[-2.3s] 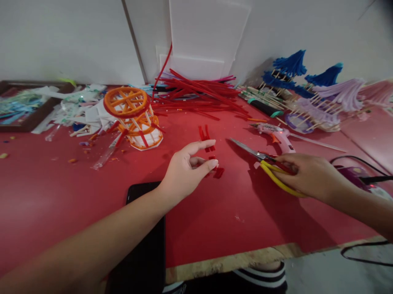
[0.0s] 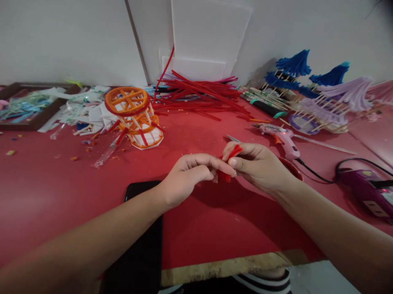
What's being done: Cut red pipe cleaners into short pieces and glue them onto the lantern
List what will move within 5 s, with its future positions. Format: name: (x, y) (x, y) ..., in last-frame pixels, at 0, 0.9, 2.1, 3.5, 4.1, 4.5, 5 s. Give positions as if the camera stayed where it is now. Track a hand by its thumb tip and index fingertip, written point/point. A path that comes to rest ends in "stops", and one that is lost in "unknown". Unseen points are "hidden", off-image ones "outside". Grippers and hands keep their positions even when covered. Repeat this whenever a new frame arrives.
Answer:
small bunch of red pipe cleaners: (228, 163) (213, 149) (212, 152) (206, 151) (216, 150) (203, 143) (212, 148)
left hand: (213, 178)/(234, 175) (225, 160)/(209, 153) (223, 156)/(201, 150) (219, 151)/(200, 150) (225, 160)/(212, 143) (214, 149)/(196, 144) (220, 156)/(199, 149)
right hand: (226, 163)/(227, 166) (216, 168)/(213, 170) (222, 163)/(219, 167) (218, 162)/(215, 158) (220, 162)/(222, 171) (231, 153)/(231, 156) (223, 156)/(223, 160)

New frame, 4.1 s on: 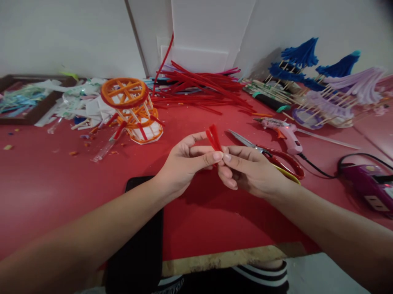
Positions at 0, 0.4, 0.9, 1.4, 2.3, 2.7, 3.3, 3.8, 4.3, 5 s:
small bunch of red pipe cleaners: (216, 145) (203, 137) (212, 142) (216, 146) (213, 144) (214, 146) (213, 143) (216, 145) (215, 144) (216, 148)
left hand: (225, 155)/(213, 137) (215, 144)/(195, 138) (220, 151)/(198, 143) (224, 156)/(204, 144) (225, 154)/(207, 141) (221, 151)/(207, 144) (223, 152)/(208, 147) (228, 158)/(209, 153) (226, 154)/(205, 151) (228, 155)/(213, 155)
right hand: (220, 156)/(222, 165) (231, 148)/(232, 151) (223, 151)/(223, 154) (219, 157)/(223, 161) (220, 156)/(219, 161) (224, 164)/(218, 164) (222, 162)/(231, 156) (222, 168)/(227, 163) (219, 156)/(225, 170) (219, 160)/(226, 171)

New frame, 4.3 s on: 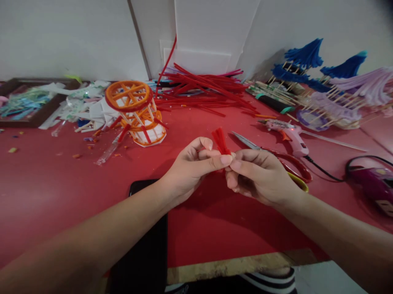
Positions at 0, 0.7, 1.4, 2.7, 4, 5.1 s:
scissors with yellow and red handles: (272, 155) (272, 155) (272, 155) (301, 180) (291, 186) (290, 188)
small bunch of red pipe cleaners: (222, 147) (223, 151) (220, 148) (226, 155) (232, 162) (234, 165)
left hand: (233, 158)/(211, 154) (236, 159)/(220, 159) (230, 156)/(227, 145) (230, 167)/(235, 156) (233, 180)/(241, 166) (235, 184)/(242, 171)
right hand: (226, 159)/(233, 174) (225, 163)/(233, 174) (225, 165)/(225, 170) (296, 165)/(298, 183) (291, 206)/(311, 205) (286, 209)/(309, 207)

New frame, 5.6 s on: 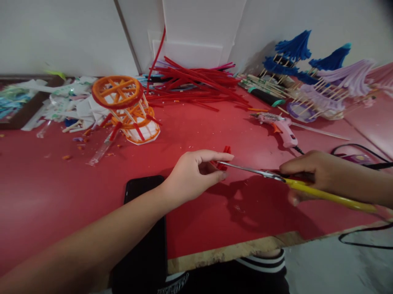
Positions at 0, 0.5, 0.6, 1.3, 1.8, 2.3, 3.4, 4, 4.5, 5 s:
scissors with yellow and red handles: (280, 177) (269, 154) (267, 151) (274, 150) stops
small bunch of red pipe cleaners: (225, 158) (214, 134) (213, 133) (210, 127) (209, 139) (212, 143) (223, 151) (231, 154) (242, 138) (237, 147)
left hand: (229, 175)/(232, 158) (225, 162)/(218, 136) (226, 162)/(218, 135) (220, 156)/(217, 130) (215, 146)/(214, 141) (219, 148)/(201, 144) (230, 158)/(207, 153) (235, 165)/(208, 156) unknown

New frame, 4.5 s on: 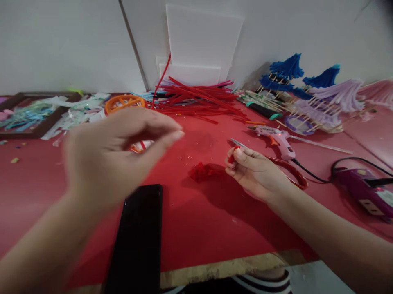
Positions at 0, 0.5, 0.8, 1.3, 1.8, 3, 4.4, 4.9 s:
scissors with yellow and red handles: (271, 163) (271, 163) (271, 163) (271, 163) (271, 163) (271, 163) (265, 164) (274, 175)
small bunch of red pipe cleaners: (235, 151) (230, 159) (227, 164) (216, 159) (219, 162) (217, 165) (217, 166) (219, 170)
right hand: (233, 152)/(236, 158) (230, 158)/(234, 162) (226, 171)/(228, 169) (227, 162)/(219, 163) (220, 171)/(228, 180) (223, 169)/(222, 167) (279, 188)/(285, 179) unknown

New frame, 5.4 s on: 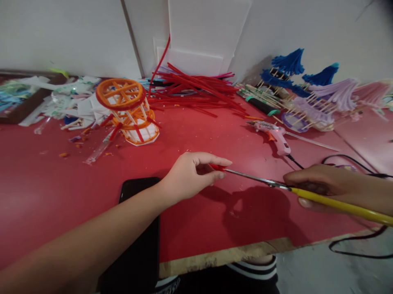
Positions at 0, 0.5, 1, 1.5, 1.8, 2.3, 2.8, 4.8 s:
scissors with yellow and red handles: (286, 187) (280, 187) (276, 190) (277, 189) (279, 188) (267, 160) (255, 160) (252, 157)
left hand: (226, 176)/(229, 165) (226, 183)/(232, 171) (227, 187)/(234, 176) (227, 187)/(234, 174) (226, 184)/(233, 170) (177, 132)/(173, 93) (72, 118)/(59, 103) (154, 193)/(164, 170)
right hand: (284, 200)/(301, 200) (279, 203)/(306, 201) (280, 207)/(301, 204) (279, 204)/(298, 207) (279, 206)/(300, 202) (261, 168)/(280, 174) (252, 167)/(273, 174) (195, 89)/(197, 81)

